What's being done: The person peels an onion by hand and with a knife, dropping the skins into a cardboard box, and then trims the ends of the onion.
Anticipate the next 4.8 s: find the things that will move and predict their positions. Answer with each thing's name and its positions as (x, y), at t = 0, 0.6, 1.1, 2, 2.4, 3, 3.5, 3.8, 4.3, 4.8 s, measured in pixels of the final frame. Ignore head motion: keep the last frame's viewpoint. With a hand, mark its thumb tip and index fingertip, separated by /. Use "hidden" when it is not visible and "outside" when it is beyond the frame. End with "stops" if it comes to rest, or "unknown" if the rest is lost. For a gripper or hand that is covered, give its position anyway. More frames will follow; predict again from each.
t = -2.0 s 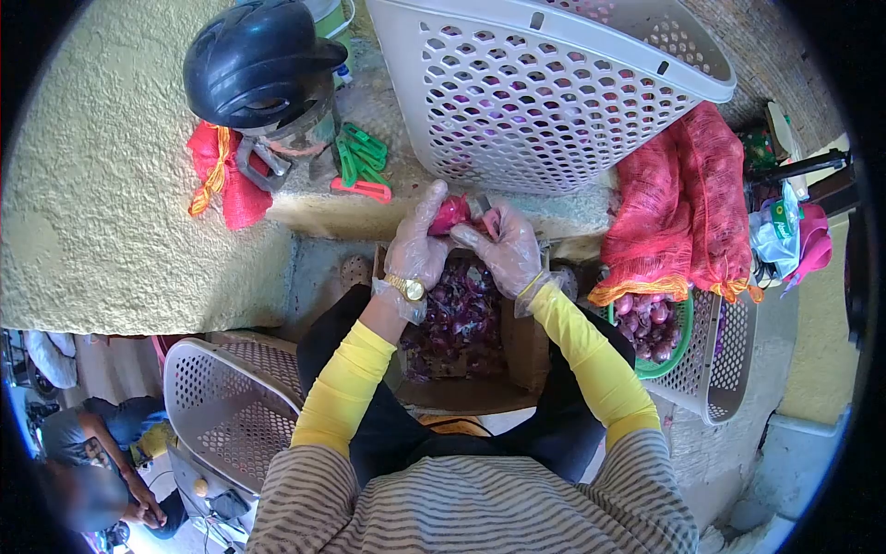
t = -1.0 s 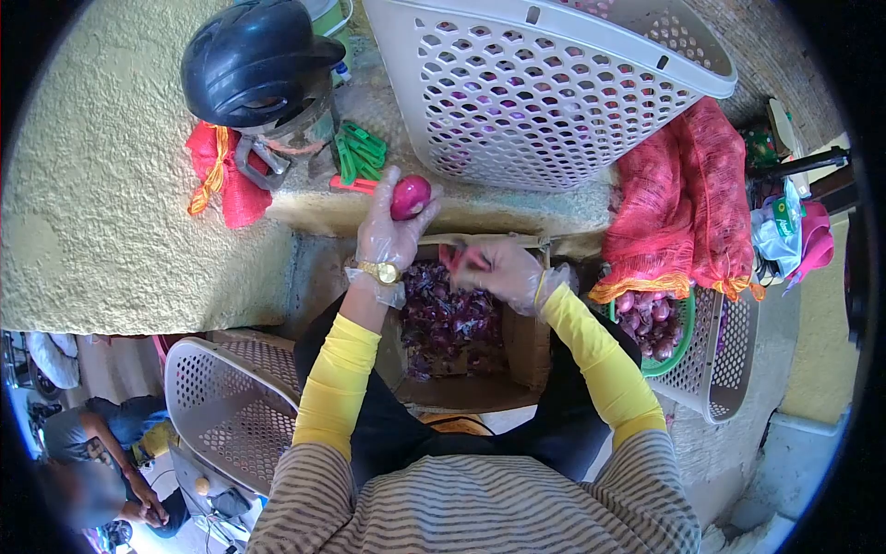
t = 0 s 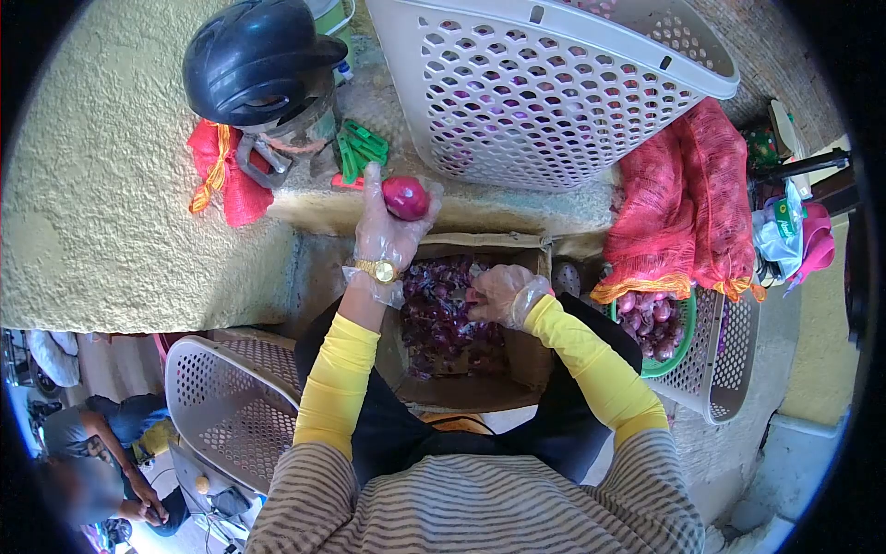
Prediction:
red onion: (406, 198) (403, 192) (411, 191) (419, 199) (434, 203) (450, 208) (448, 212) (448, 212) (452, 213) (443, 218)
small pink-handled knife: (473, 291) (479, 272) (491, 218) (489, 217) (491, 217) (494, 211) (495, 212) (494, 212) (496, 212) (492, 217)
left hand: (366, 166)/(399, 178) (371, 163)/(411, 165) (371, 167)/(421, 169) (380, 173)/(428, 178) (397, 173)/(434, 176) (420, 177)/(454, 175) (424, 183)/(462, 178) (427, 183)/(461, 179) (419, 172)/(467, 178) (391, 172)/(443, 182)
right hand: (480, 312)/(482, 304) (479, 274)/(488, 273) (470, 245)/(501, 227) (465, 246)/(496, 225) (467, 243)/(499, 223) (471, 235)/(498, 212) (468, 246)/(493, 204) (467, 244)/(493, 205) (467, 241)/(502, 212) (461, 251)/(497, 213)

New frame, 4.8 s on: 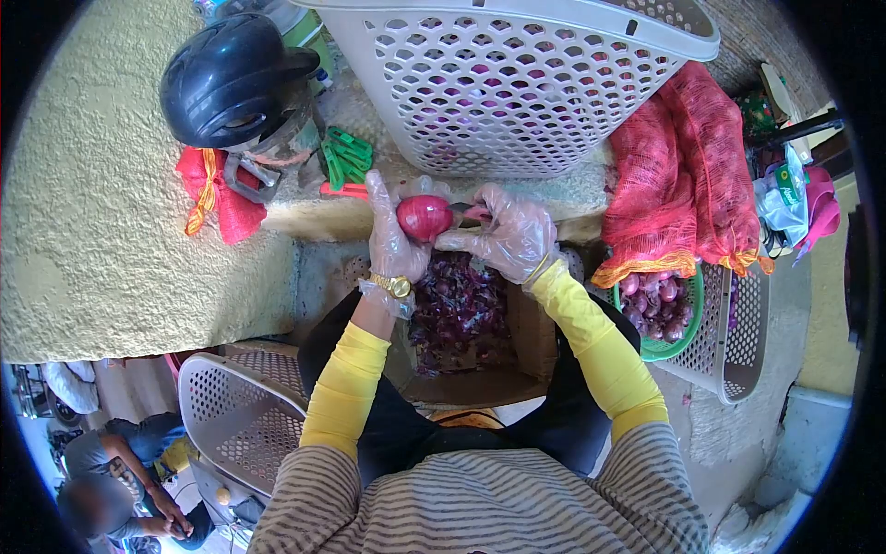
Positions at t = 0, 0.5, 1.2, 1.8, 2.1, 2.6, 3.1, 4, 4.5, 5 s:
red onion: (424, 217) (420, 225) (433, 203) (418, 201) (415, 204) (423, 199) (416, 203) (431, 203) (428, 203) (424, 207)
small pink-handled knife: (472, 212) (470, 215) (481, 196) (492, 182) (492, 183) (487, 187) (483, 188) (475, 196) stops
left hand: (366, 177)/(421, 181) (354, 186)/(413, 194) (385, 182)/(432, 177) (387, 186)/(424, 180) (379, 190)/(422, 183) (395, 183)/(430, 182) (391, 188)/(423, 188) (401, 179)/(425, 179) stops
right hand: (443, 249)/(478, 207) (441, 251)/(472, 212) (451, 218)/(487, 204) (470, 189)/(493, 192) (467, 193)/(492, 194) (457, 210)/(488, 197) (458, 212)/(486, 199) (450, 224)/(478, 201) (456, 220)/(485, 202) (453, 238)/(483, 209)

